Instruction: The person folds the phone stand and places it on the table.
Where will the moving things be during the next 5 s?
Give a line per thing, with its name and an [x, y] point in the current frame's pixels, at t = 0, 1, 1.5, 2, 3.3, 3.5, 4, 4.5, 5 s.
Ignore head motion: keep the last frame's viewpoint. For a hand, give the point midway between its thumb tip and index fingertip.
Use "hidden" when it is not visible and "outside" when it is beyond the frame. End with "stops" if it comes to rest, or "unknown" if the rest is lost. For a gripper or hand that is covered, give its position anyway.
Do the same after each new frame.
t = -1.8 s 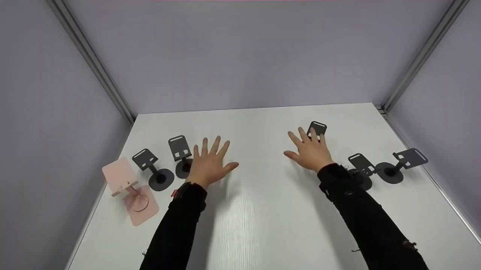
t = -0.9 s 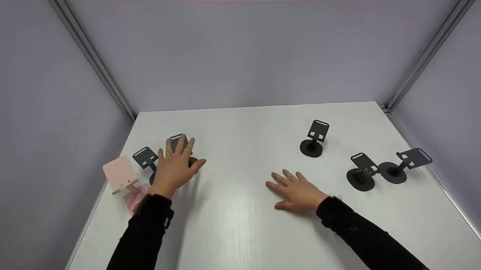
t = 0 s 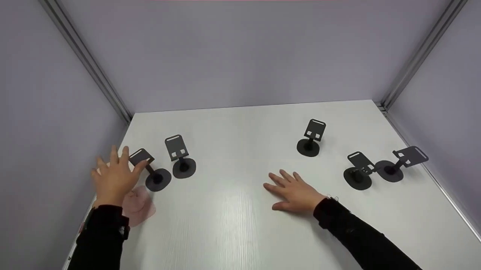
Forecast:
pink phone stand: [135, 201] [128, 191] [128, 194] [140, 200] [216, 185] [225, 183] [240, 184] [249, 183] [254, 173]
left hand: [135, 154] [112, 185] [115, 192] [125, 196] [208, 176] [217, 175] [237, 175] [248, 176] [246, 169]

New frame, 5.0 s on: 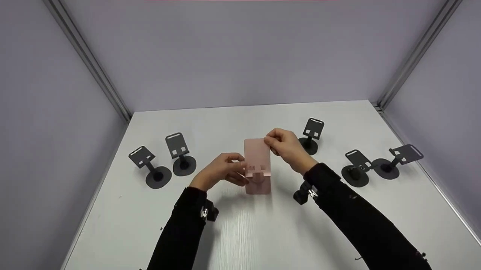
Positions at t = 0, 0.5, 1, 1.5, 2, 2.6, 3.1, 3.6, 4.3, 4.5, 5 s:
pink phone stand: [257, 167] [258, 163] [255, 160] [250, 158] [247, 156] [248, 158] [249, 160] [251, 162] [253, 164] stops
left hand: [247, 166] [242, 166] [242, 169] [234, 164] [228, 157] [227, 153] [227, 153] [229, 155] [234, 155] stops
right hand: [263, 141] [264, 135] [264, 134] [263, 139] [263, 144] [265, 149] [265, 152] [265, 153] [262, 153] stops

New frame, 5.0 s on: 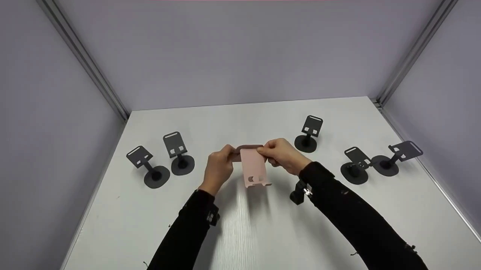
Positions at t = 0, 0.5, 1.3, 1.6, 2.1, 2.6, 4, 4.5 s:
pink phone stand: [252, 164] [251, 161] [239, 156] [239, 155] [240, 155] [242, 154] [246, 156] [251, 161]
left hand: [234, 154] [233, 152] [221, 150] [222, 149] [224, 151] [228, 151] [237, 154] [241, 159]
right hand: [259, 153] [257, 152] [254, 170] [256, 169] [256, 169] [257, 169] [255, 169] [259, 162]

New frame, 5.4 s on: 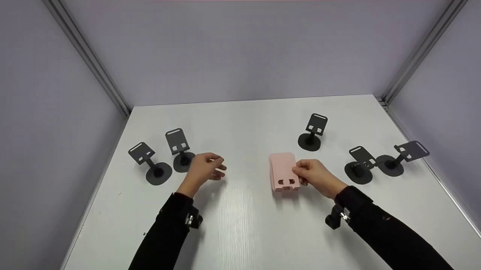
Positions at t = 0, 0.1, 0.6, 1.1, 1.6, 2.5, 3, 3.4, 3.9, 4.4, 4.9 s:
pink phone stand: [284, 172] [288, 175] [299, 185] [304, 189] stops
black phone stand with round base: [313, 133] [313, 133] [313, 133] [313, 133] [313, 133] [313, 133] [313, 133] [310, 138] [313, 146] [312, 149] [308, 153]
left hand: [222, 160] [216, 160] [195, 165] [199, 177] [204, 192] stops
right hand: [292, 172] [295, 175] [307, 185] [312, 189] [312, 190] [322, 146] [315, 140] [315, 142] [319, 146] [323, 137] [323, 141]

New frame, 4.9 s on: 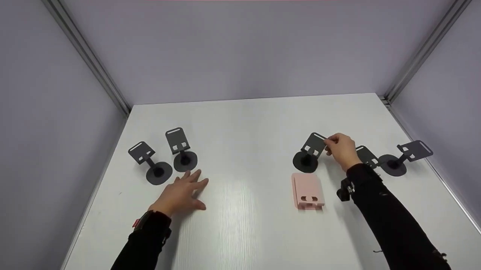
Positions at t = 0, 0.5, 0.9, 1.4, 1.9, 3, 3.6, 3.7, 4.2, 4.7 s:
black phone stand with round base: [310, 152] [304, 142] [286, 144] [266, 154] [256, 163] [252, 162] [252, 161] [253, 161] [256, 162] [258, 162]
left hand: [205, 194] [206, 190] [225, 170] [243, 155] [245, 163] [237, 157] [237, 156] [238, 156] [243, 156] [246, 155]
right hand: [325, 141] [317, 133] [299, 135] [280, 145] [272, 157] [271, 163] [271, 159] [271, 159] [271, 158] [269, 156]

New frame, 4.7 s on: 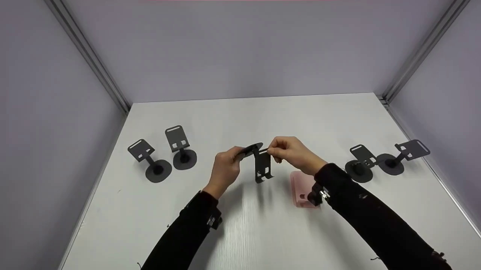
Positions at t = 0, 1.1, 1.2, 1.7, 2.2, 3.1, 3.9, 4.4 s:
right hand: [268, 154] [263, 155] [263, 155] [262, 165] [261, 172] [262, 170] [258, 166] [257, 165]

